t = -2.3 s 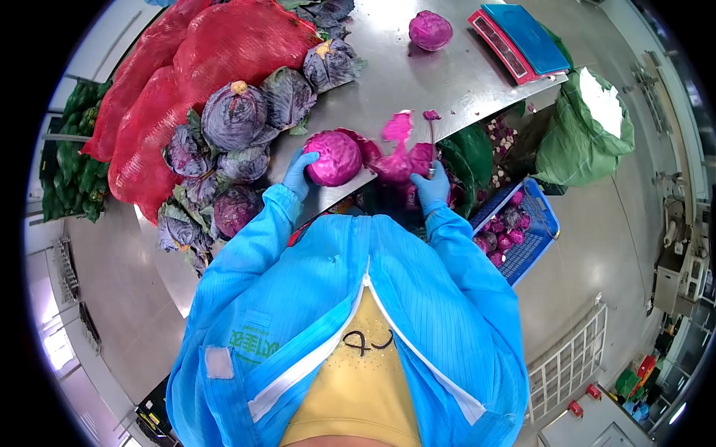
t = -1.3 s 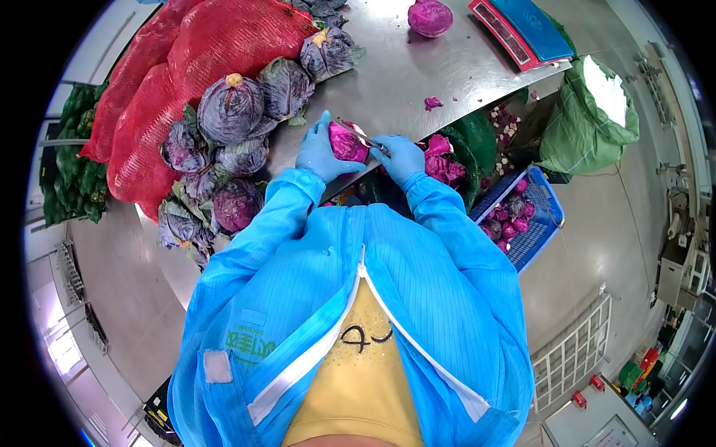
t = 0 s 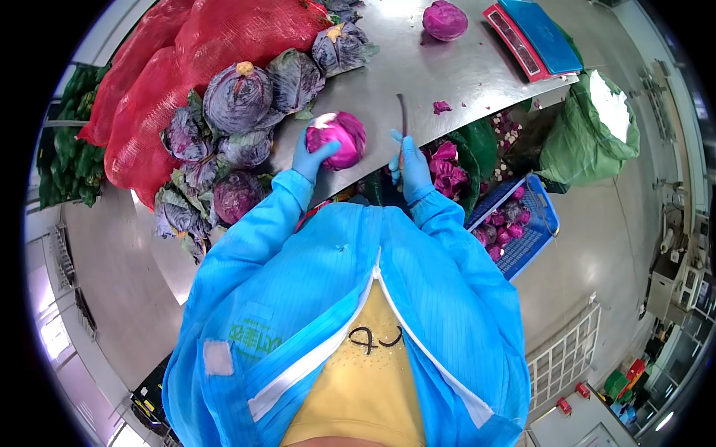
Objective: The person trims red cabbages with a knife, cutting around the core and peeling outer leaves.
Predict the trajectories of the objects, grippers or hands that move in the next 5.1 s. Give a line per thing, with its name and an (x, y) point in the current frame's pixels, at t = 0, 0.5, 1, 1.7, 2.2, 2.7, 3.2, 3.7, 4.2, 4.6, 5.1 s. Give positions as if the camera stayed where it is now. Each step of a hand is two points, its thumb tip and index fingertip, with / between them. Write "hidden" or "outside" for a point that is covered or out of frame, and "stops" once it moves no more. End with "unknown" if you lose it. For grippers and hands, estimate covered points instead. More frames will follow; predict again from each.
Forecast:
peeled red cabbage: (337, 140) (337, 135) (353, 142) (365, 144) (370, 145) (365, 145) (340, 157) (341, 154) (344, 150) (337, 161) (335, 154)
curved knife: (404, 126) (405, 126) (364, 122) (375, 124) (382, 126) (384, 112) (425, 120) (376, 115) (375, 126) (378, 121) (412, 122)
small purple cabbage leaf piece: hidden hidden hidden hidden hidden (380, 127) (410, 136) stops
left hand: (340, 146)/(323, 118) (317, 125)/(329, 128) (366, 168)/(331, 121) (377, 172)/(348, 118) (378, 173)/(354, 118) (372, 171)/(347, 122) (352, 187)/(322, 139) (353, 188)/(323, 131) (352, 182)/(323, 128) (345, 188)/(314, 140) (348, 183)/(313, 135)
right hand: (408, 137)/(391, 136) (410, 141)/(398, 137) (377, 144)/(379, 127) (385, 146)/(392, 132) (395, 137)/(395, 132) (393, 126)/(394, 121) (410, 128)/(426, 119) (364, 139)/(369, 133) (369, 132)/(376, 132) (364, 140)/(372, 145) (394, 148)/(397, 147)

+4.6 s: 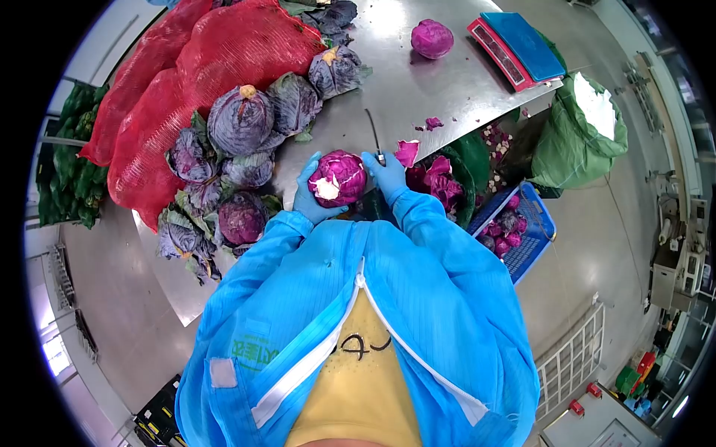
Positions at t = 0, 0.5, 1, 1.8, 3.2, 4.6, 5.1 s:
peeled red cabbage: (338, 179) (335, 172) (332, 170) (349, 166) (336, 155) (353, 166) (348, 167)
curved knife: (375, 139) (406, 138) (358, 156) (401, 168) (421, 144) (455, 161) (393, 135)
large purple cabbage leaf: hidden hidden hidden hidden (375, 161) (414, 165) (439, 176)
left hand: (347, 205)/(315, 159) (349, 200)/(314, 154) (345, 199)/(311, 153) (359, 196)/(328, 148) (345, 171)/(314, 139) (329, 157)/(352, 163) (341, 182)/(341, 142)
right hand: (362, 158)/(370, 163) (391, 164)/(394, 163) (355, 173)/(357, 152) (387, 195)/(394, 189) (392, 165)/(407, 157) (436, 174)/(441, 180) (381, 162)/(390, 144)

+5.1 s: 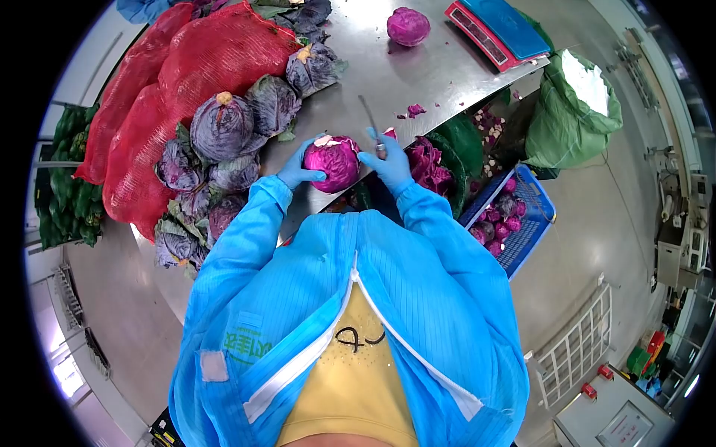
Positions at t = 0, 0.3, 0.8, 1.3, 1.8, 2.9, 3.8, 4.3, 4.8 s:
peeled red cabbage: (331, 163) (321, 163) (313, 163) (325, 154) (336, 165) (344, 167) (344, 167) (353, 169) (337, 173)
curved knife: (373, 126) (345, 132) (405, 137) (380, 133) (343, 142) (353, 154) (353, 149) (357, 151) (361, 152)
left hand: (324, 178)/(323, 139) (316, 167)/(300, 143) (291, 149)/(310, 148) (319, 149)/(309, 138) (346, 192)/(314, 143) (350, 193)/(321, 145) (354, 193)/(322, 144) (359, 194)/(324, 146) (349, 200)/(311, 149)
right hand: (363, 155)/(371, 136) (339, 155)/(347, 146) (397, 152)/(409, 143) (373, 157)/(382, 142) (361, 162)/(362, 146) (362, 171)/(370, 149) (363, 164)/(370, 150) (383, 143)/(384, 144) (350, 162)/(354, 140)

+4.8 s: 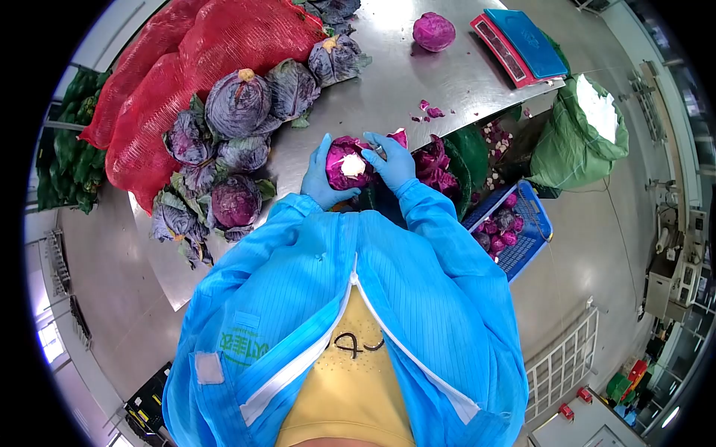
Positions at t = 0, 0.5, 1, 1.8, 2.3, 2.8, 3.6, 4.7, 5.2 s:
peeled red cabbage: (349, 164) (349, 170) (351, 177) (337, 179) (340, 175) (349, 171) (334, 184) (326, 167) (324, 165)
curved knife: (375, 148) (367, 121) (329, 121) (399, 163) (372, 159) (369, 132) (370, 132) (408, 138) (357, 151)
crumpled purple cabbage leaf: hidden (359, 147) (346, 140) (409, 143) (410, 143) (410, 143) (410, 143) hidden hidden
torn purple cabbage leaf: hidden hidden hidden hidden hidden hidden (364, 158) (369, 150) (352, 136)
left hand: (357, 193)/(326, 138) (354, 199)/(339, 145) (351, 202)/(340, 147) (337, 207)/(326, 168) (340, 202)/(331, 157) (349, 198)/(340, 148) (326, 207)/(322, 171) (330, 194)/(301, 153) (321, 187)/(303, 153)
right hand: (363, 156)/(369, 135) (370, 143)/(374, 134) (356, 134)/(354, 125) (384, 168)/(401, 149) (359, 167)/(364, 157) (377, 147)/(383, 148) (370, 151)/(381, 137) (402, 157)/(412, 149) (355, 163)/(343, 143)

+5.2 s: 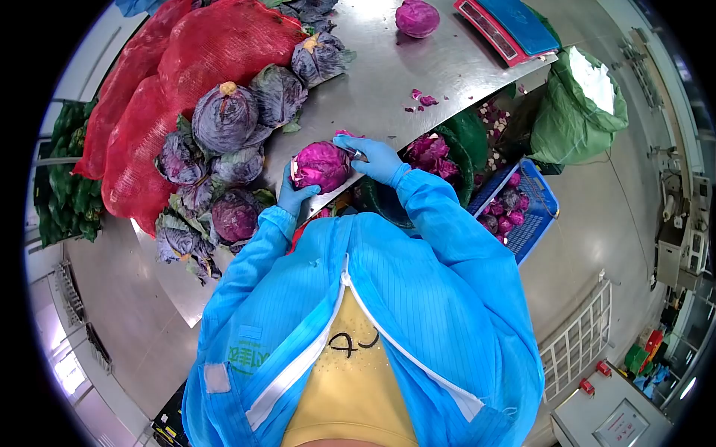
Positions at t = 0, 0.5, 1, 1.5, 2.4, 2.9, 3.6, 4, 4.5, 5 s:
peeled red cabbage: (320, 168) (319, 164) (319, 163) (321, 163) (331, 156) (335, 160) (338, 151) (352, 153) (373, 143) (356, 154)
curved knife: (351, 151) (375, 133) (347, 130) (367, 136) (365, 144) (351, 143) (440, 126) (422, 144) (420, 128) (392, 143)
torn purple cabbage leaf: (345, 135) (390, 163) (412, 159) hidden hidden hidden hidden hidden hidden hidden
left hand: (320, 191)/(298, 158) (317, 186)/(299, 157) (317, 183)/(299, 155) (315, 183)/(299, 155) (335, 172)/(313, 140) (345, 171)/(315, 142) (344, 158)/(323, 137) (321, 137)/(355, 139) (316, 136)/(346, 140) (332, 142)/(354, 137)
right hand: (351, 163)/(337, 144) (387, 155)/(388, 145) (342, 155)/(347, 146) (357, 149)/(361, 149) (347, 165)/(354, 132) (363, 155)/(366, 144) (435, 157)/(449, 138) (408, 156)/(412, 139) (407, 151)/(396, 132) (395, 149)/(372, 160)

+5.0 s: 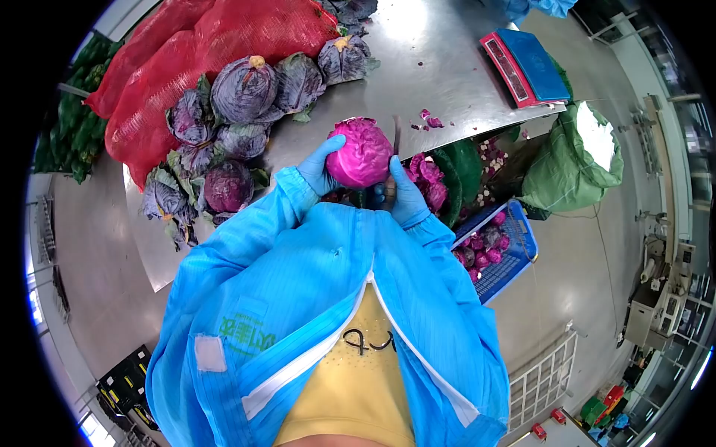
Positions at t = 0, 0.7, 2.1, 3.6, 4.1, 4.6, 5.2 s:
peeled red cabbage: (359, 153) (360, 160) (349, 156) (359, 171) stops
curved knife: (395, 151) (383, 112) (407, 155) (418, 155) (400, 151) (371, 152) (369, 163)
left hand: (341, 135)/(361, 138) (356, 140)/(364, 146) (356, 175)/(338, 123) (353, 174)/(368, 145) (327, 158)/(364, 148) (330, 162)/(366, 145) (332, 169)/(375, 128)
right hand: (397, 157)/(373, 163) (378, 124)/(376, 134) (385, 165)/(403, 149) (403, 151)/(409, 143) (397, 165)/(391, 163) (394, 172)/(405, 174) (390, 179)/(406, 174)

